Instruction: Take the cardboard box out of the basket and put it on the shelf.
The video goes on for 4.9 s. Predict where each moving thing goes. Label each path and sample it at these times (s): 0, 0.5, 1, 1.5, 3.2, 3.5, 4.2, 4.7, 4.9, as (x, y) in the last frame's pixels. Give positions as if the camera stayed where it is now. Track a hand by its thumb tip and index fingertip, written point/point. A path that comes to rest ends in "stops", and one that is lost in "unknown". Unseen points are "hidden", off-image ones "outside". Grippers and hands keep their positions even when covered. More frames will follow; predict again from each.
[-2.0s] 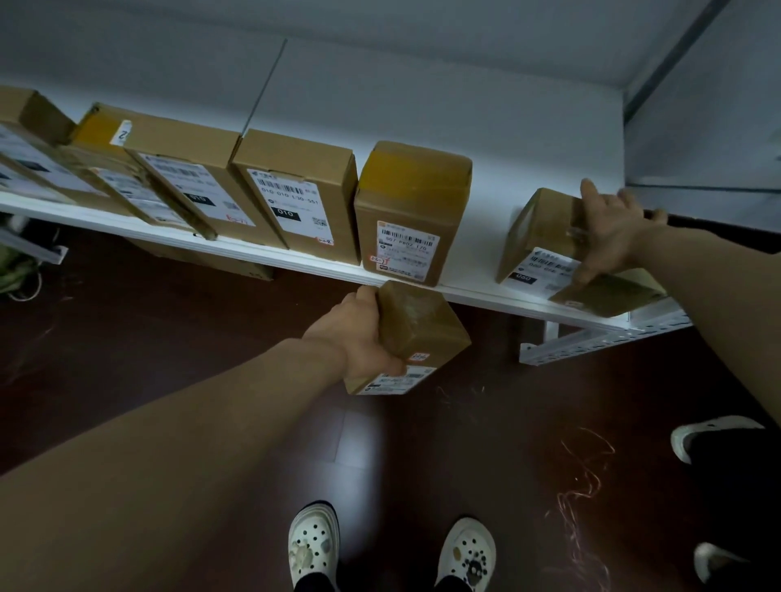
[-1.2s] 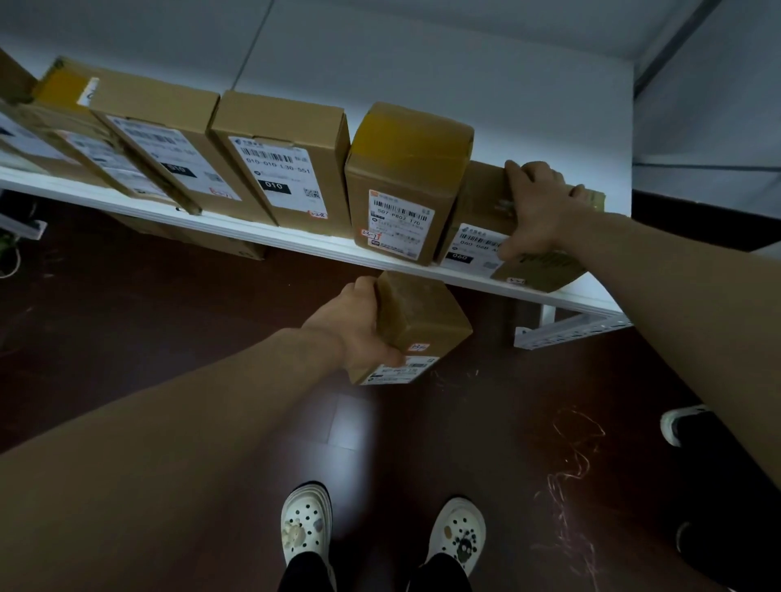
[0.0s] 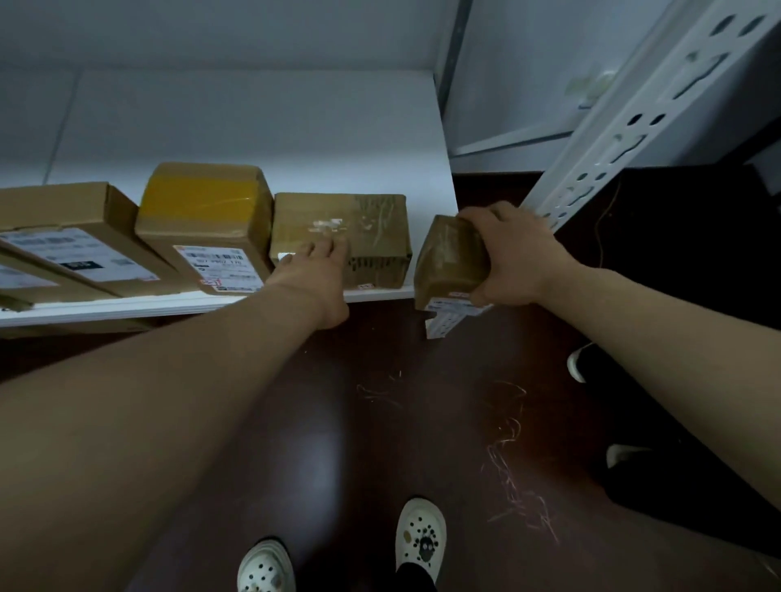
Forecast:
small brown cardboard box: (454, 262) (437, 242) (442, 245) (441, 246) hidden hidden (410, 225) stops
left hand: (340, 303)/(344, 228) (342, 295)/(341, 248) (340, 285)/(336, 253) (323, 251)/(343, 223) unknown
right hand: (465, 298)/(458, 206) (454, 263)/(445, 190) stops

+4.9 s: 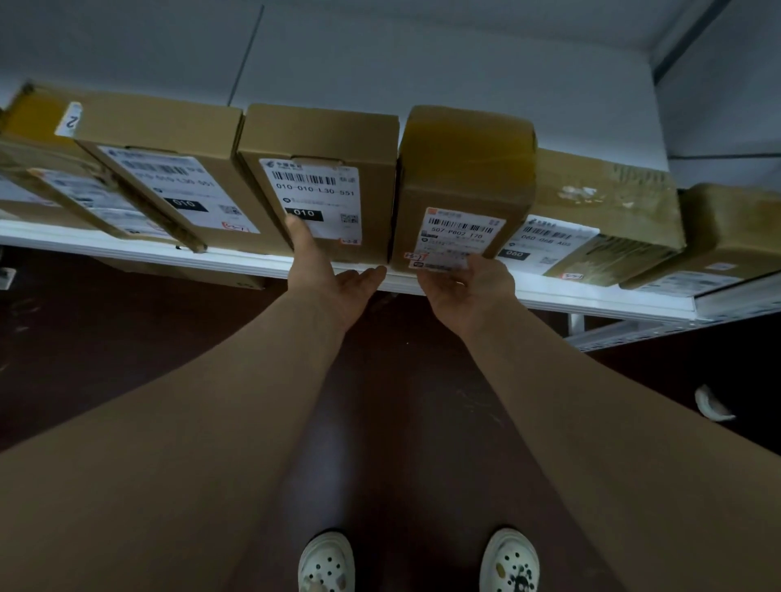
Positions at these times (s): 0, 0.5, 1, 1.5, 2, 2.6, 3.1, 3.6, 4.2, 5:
flat cardboard box with 010 label: (322, 183) (321, 182) (322, 184) (322, 184) (322, 184) (322, 184) (340, 181) (351, 176) (353, 169) (353, 169)
flat cardboard box with 010 label: (177, 175) (177, 175) (177, 175) (177, 175) (177, 175) (177, 175) (194, 175) (197, 175) (199, 168) (205, 163)
left hand: (305, 205)/(329, 247) (306, 204)/(331, 241) (315, 220)/(338, 250) (484, 242)/(463, 247) (479, 244)/(463, 243) (232, 251)/(260, 276) (194, 217)/(234, 233) (211, 209)/(247, 217) (207, 205)/(243, 217) (209, 196)/(245, 210)
right hand: (451, 255)/(445, 241) (457, 248)/(449, 234) (466, 266)/(458, 261) (557, 250)/(612, 119) (580, 252)/(594, 145) (377, 261)/(360, 266) (339, 229)/(332, 237) (355, 236)/(348, 230) (352, 230)/(346, 233) (349, 223)/(348, 227)

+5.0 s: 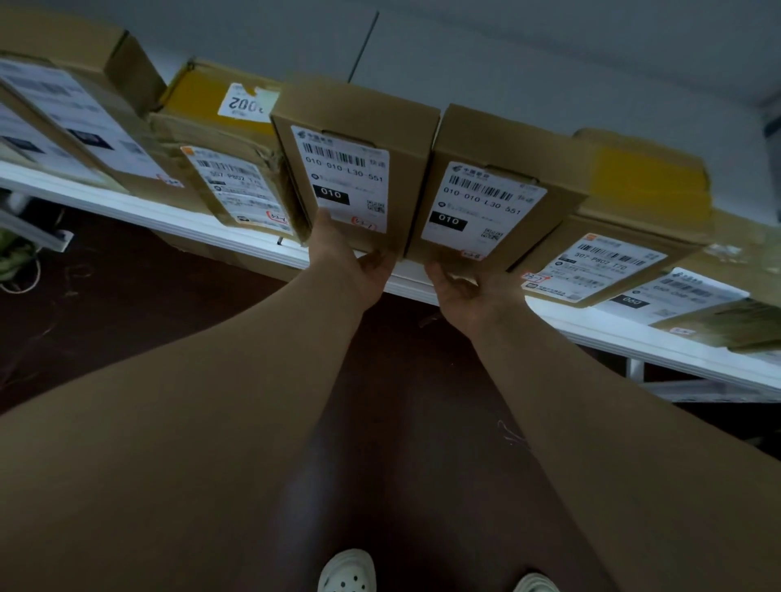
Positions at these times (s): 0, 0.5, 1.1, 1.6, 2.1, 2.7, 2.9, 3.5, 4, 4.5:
flat cardboard box with 010 label: (494, 193) (488, 214) (488, 214) (488, 214) (488, 214) hidden hidden hidden hidden hidden
flat cardboard box with 010 label: (351, 167) (367, 175) (367, 175) (367, 175) (367, 175) (367, 175) (367, 175) hidden hidden hidden
yellow-taped box with 002 sticker: (228, 153) (228, 153) (228, 153) (242, 144) (258, 141) (243, 155) stops
flat cardboard box with 010 label: (88, 112) (88, 112) (88, 112) (105, 105) (102, 103) (97, 92) stops
left hand: (340, 199)/(365, 217) (282, 249)/(316, 274) (107, 175)/(152, 209) (103, 149)/(141, 177) (110, 142)/(151, 168) (18, 170)/(86, 201) outside outside outside outside/(12, 132)
right hand: (469, 245)/(459, 248) (395, 278)/(373, 279) (249, 232)/(247, 236) (230, 211)/(240, 205) (238, 206)/(255, 202) (149, 221)/(131, 219) (81, 199)/(71, 206) (101, 191)/(90, 204) (119, 183)/(114, 181) (133, 177)/(132, 182)

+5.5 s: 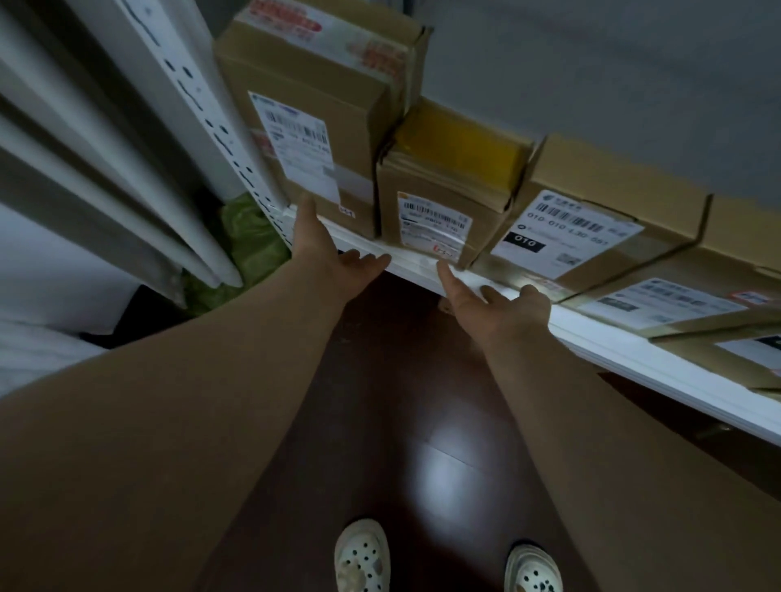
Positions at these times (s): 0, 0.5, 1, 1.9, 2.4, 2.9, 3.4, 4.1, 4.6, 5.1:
left hand: (320, 191)/(329, 231) (333, 157)/(367, 182) (330, 153)/(363, 183) (335, 214)/(355, 247) unknown
right hand: (514, 279)/(473, 285) (513, 251)/(478, 246) (514, 240)/(482, 242) (551, 319)/(501, 312) unknown

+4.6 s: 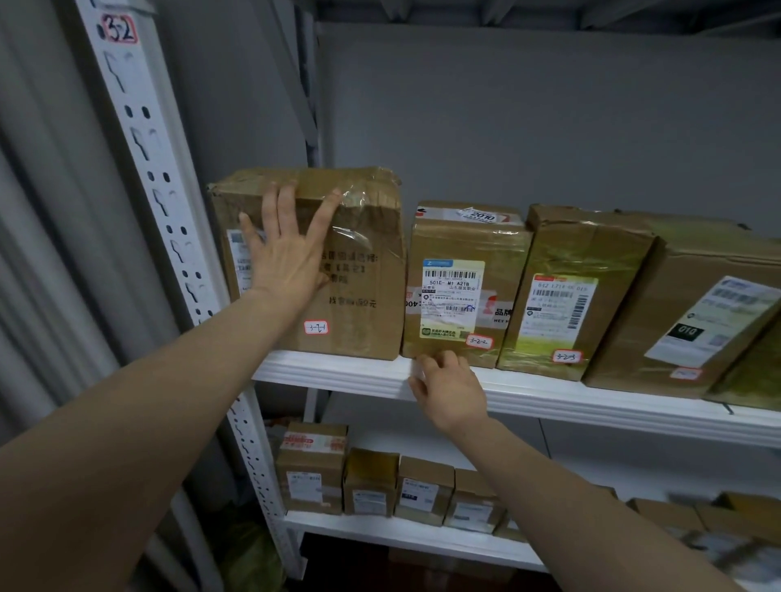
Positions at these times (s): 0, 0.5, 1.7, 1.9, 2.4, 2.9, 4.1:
left hand: (334, 274)/(328, 184) (330, 283)/(329, 184) (677, 274)/(672, 223) (674, 272)/(668, 224) (683, 279)/(690, 214) outside outside
right hand: (412, 371)/(420, 359) (427, 380)/(435, 360) (645, 391)/(626, 385) (640, 386)/(623, 383) (685, 393)/(674, 376) outside outside

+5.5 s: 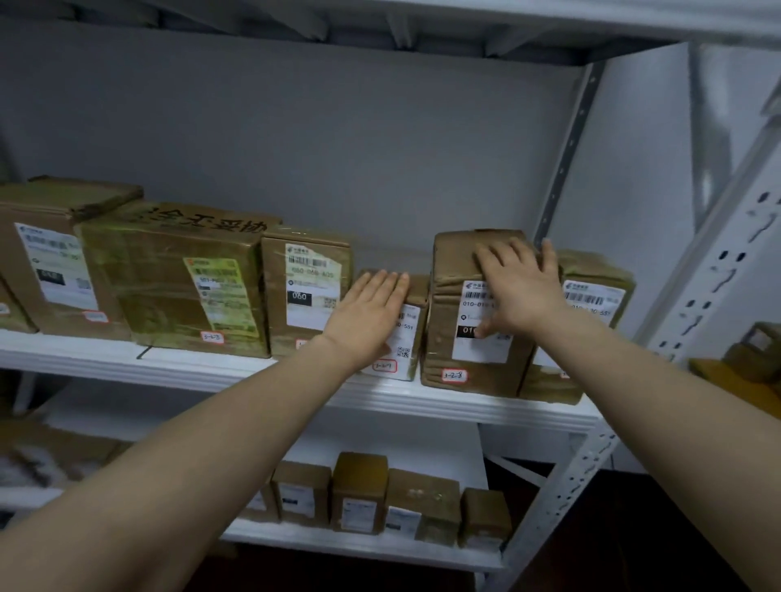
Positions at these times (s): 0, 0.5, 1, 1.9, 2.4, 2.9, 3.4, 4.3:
left hand: (388, 336)/(404, 267) (386, 313)/(406, 264) (483, 305)/(484, 224) (503, 296)/(528, 242) (617, 223)/(615, 199) outside outside outside
right hand: (471, 329)/(477, 239) (472, 314)/(470, 247) (526, 307)/(555, 203) (560, 319)/(566, 246) (655, 197)/(659, 153) outside outside outside

